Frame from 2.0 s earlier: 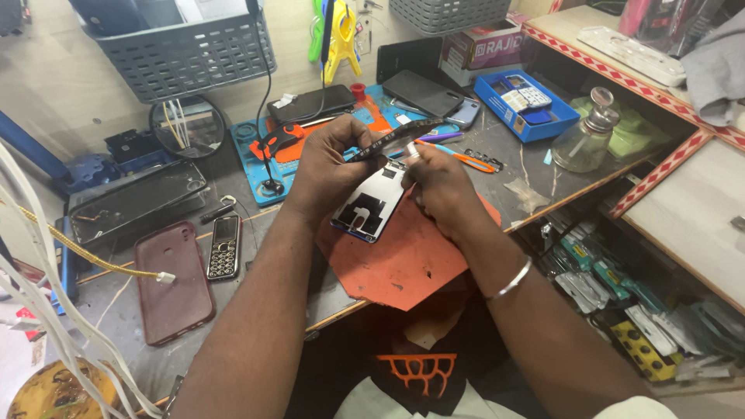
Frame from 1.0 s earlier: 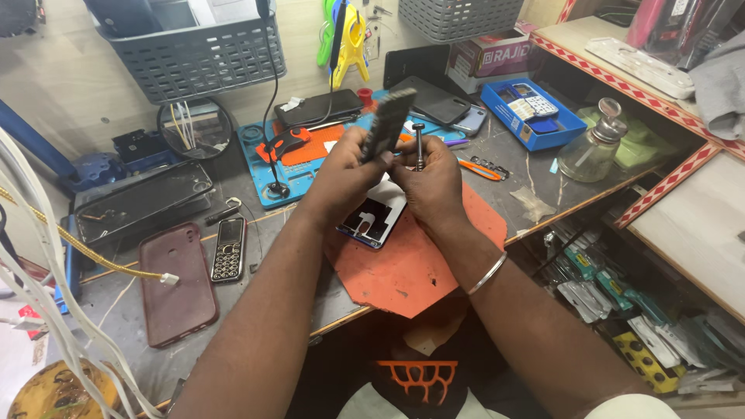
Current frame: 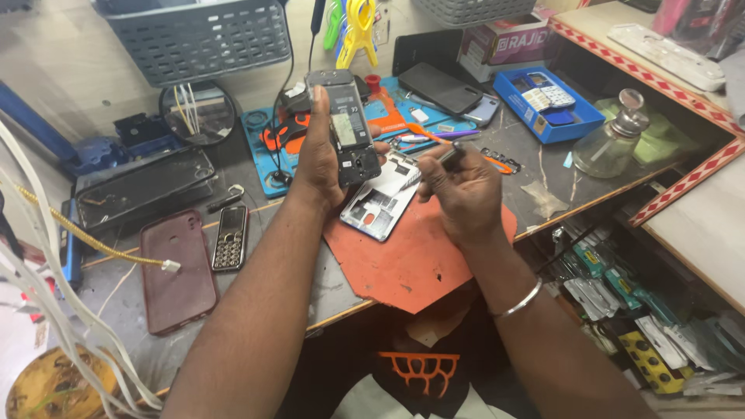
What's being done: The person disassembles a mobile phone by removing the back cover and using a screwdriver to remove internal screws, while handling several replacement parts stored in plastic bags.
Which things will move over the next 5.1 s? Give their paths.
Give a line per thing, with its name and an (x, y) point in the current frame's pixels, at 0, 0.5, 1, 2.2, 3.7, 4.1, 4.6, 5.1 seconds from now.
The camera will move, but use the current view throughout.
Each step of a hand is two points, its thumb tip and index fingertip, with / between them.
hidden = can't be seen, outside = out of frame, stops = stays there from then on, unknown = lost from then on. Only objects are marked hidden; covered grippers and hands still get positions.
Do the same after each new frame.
opened black smartphone: (346, 128) (352, 131) (354, 128) (357, 126) (375, 140) (368, 136) (365, 135) (363, 131)
silver precision screwdriver: (433, 165) (418, 170) (412, 175) (418, 173) (425, 175) (421, 180) (416, 182) (410, 180)
black motherboard cover: (359, 166) (364, 171) (363, 171) (366, 169) (375, 184) (373, 180) (372, 178) (370, 175)
left hand: (314, 91)/(362, 104) (317, 96)/(364, 103) (325, 100)/(368, 112) (321, 100)/(370, 110) (342, 103)/(388, 115) (339, 103)/(381, 114) (338, 104)/(378, 113) (343, 105)/(373, 115)
right hand: (426, 160)/(430, 159) (412, 171)/(423, 161) (408, 170)/(412, 166) (415, 178)/(423, 149) (425, 181)/(430, 164) (422, 186)/(425, 170) (419, 188)/(421, 173) (415, 182)/(417, 168)

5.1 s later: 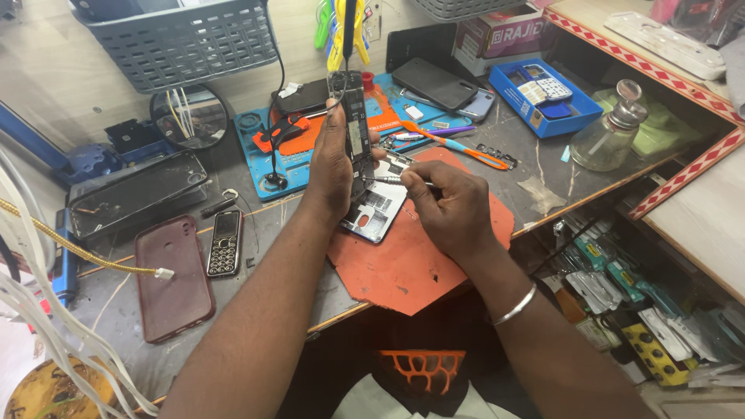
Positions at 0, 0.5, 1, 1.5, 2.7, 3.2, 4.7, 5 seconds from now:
opened black smartphone: (354, 133) (354, 131) (347, 132) (356, 142) (370, 143) (366, 141) (366, 131) (353, 130)
silver precision screwdriver: (402, 180) (406, 176) (421, 175) (430, 175) (415, 179) (412, 179) (417, 174) (414, 173)
black motherboard cover: (362, 176) (362, 174) (356, 174) (359, 185) (374, 189) (368, 186) (369, 175) (359, 174)
left hand: (332, 107)/(364, 116) (329, 107)/(362, 113) (322, 104)/(357, 112) (316, 100)/(375, 121) (330, 108)/(382, 120) (341, 114)/(377, 122) (342, 114)/(372, 117) (321, 104)/(365, 109)
right hand: (406, 182)/(408, 168) (409, 180)/(411, 156) (422, 179)/(426, 166) (427, 179)/(434, 167) (420, 186)/(422, 172) (417, 186)/(417, 166) (413, 182)/(417, 157) (419, 183)/(422, 173)

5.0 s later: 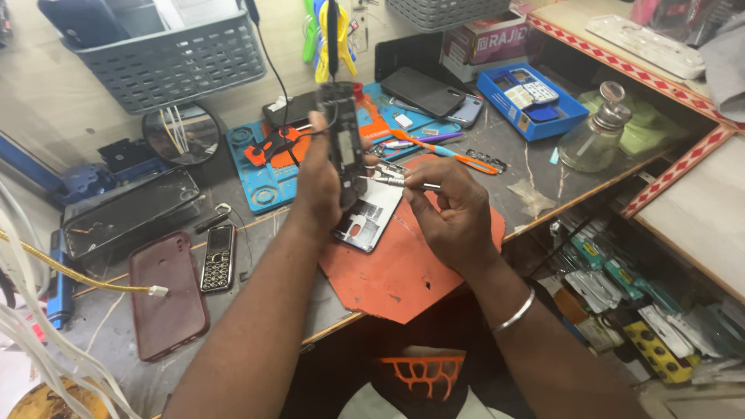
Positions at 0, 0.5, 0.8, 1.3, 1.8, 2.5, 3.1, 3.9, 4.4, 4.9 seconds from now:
opened black smartphone: (343, 143) (343, 147) (343, 148) (346, 149) (351, 152) (337, 145) (322, 138) (349, 149) stops
silver precision screwdriver: (404, 183) (412, 177) (411, 176) (412, 179) (412, 178) (420, 174) (410, 186) (396, 189) (397, 189) (413, 188)
left hand: (310, 119)/(355, 122) (301, 120)/(358, 129) (301, 120)/(358, 130) (306, 121)/(359, 129) (321, 124)/(364, 132) (294, 116)/(349, 124) (273, 116)/(336, 117) (317, 124)/(365, 139) (320, 125)/(363, 137) (313, 120)/(363, 129)
right hand: (409, 193)/(411, 183) (417, 183)/(420, 176) (417, 181)/(421, 175) (417, 183)/(419, 175) (413, 176)/(418, 163) (426, 169)/(428, 170) (417, 179)/(420, 181) (403, 190)/(406, 184) (405, 189)/(407, 186) (419, 179)/(424, 183)

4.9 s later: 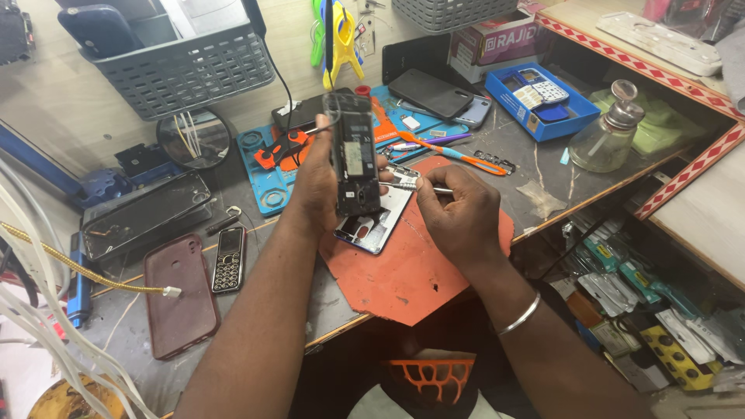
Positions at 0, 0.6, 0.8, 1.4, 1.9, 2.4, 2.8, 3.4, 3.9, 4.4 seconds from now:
opened black smartphone: (354, 155) (352, 156) (353, 157) (367, 161) (371, 162) (337, 148) (339, 147) (396, 187) (369, 224) (379, 217)
silver precision screwdriver: (417, 187) (440, 176) (415, 165) (387, 204) (388, 203) (418, 184) (415, 183) (457, 145) (430, 163) (413, 154)
black motherboard cover: (359, 197) (359, 197) (360, 197) (366, 205) (369, 206) (398, 201) (376, 222) (371, 231) hidden hidden
left hand: (317, 120)/(367, 129) (319, 124)/(364, 134) (320, 126)/(365, 134) (336, 126)/(377, 146) (344, 122)/(388, 147) (295, 118)/(352, 121) (287, 120)/(349, 110) (372, 148)/(363, 154) (364, 189)/(347, 190) (368, 186)/(348, 175)
right hand: (423, 178)/(428, 182) (440, 170)/(440, 171) (407, 184)/(409, 178) (370, 228)/(380, 189) (373, 227)/(385, 192) (380, 205)/(405, 191) (382, 196)/(394, 163) (438, 154)/(441, 137) (430, 175)/(433, 141) (408, 170)/(420, 157)

